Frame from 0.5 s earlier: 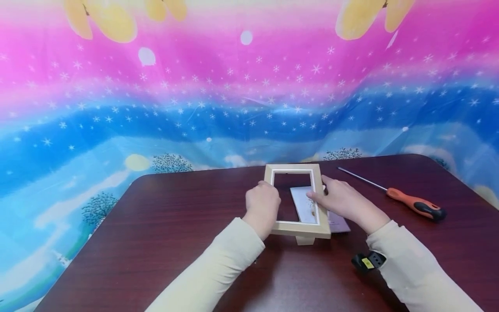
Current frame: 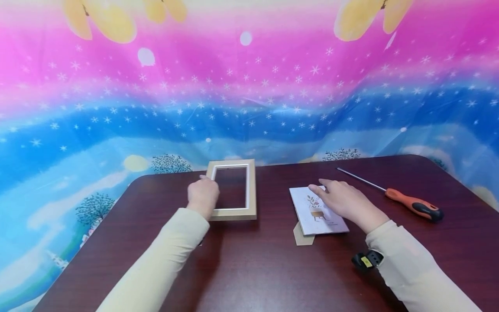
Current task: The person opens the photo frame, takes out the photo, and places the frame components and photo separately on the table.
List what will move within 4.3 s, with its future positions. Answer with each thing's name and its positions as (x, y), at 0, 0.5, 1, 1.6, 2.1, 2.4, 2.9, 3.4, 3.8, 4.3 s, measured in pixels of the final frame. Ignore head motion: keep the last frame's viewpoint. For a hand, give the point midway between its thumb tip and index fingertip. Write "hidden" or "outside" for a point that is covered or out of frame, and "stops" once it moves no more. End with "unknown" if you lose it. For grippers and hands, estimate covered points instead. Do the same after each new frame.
light wooden photo frame: (230, 189) (185, 193) (160, 205) (156, 210) stops
left hand: (210, 181) (168, 190) (142, 209) (137, 221) (138, 205) (153, 190) (192, 179) (229, 207) (230, 209) (228, 212)
right hand: (318, 183) (318, 186) (317, 188) (317, 189) (319, 188) (321, 189) (318, 191) (314, 193) (309, 199) (306, 216)

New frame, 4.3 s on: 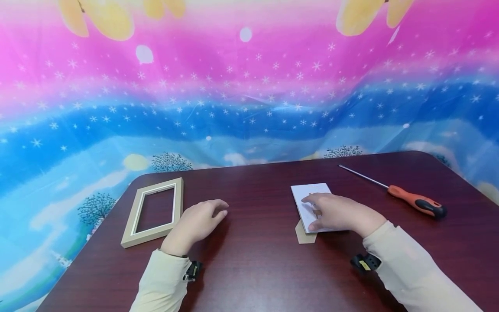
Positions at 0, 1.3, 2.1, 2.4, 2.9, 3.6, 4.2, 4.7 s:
white photo with deer print: (318, 206) (320, 206) (322, 206) (321, 205) (322, 206) (322, 205) (315, 201) (318, 187)
clear plastic cover sheet: hidden (331, 204) (333, 203) (332, 203) (334, 204) (335, 205) (342, 214) (347, 214)
right hand: (308, 215) (323, 219) (313, 222) (314, 225) (313, 222) (317, 219) (312, 198) (328, 174)

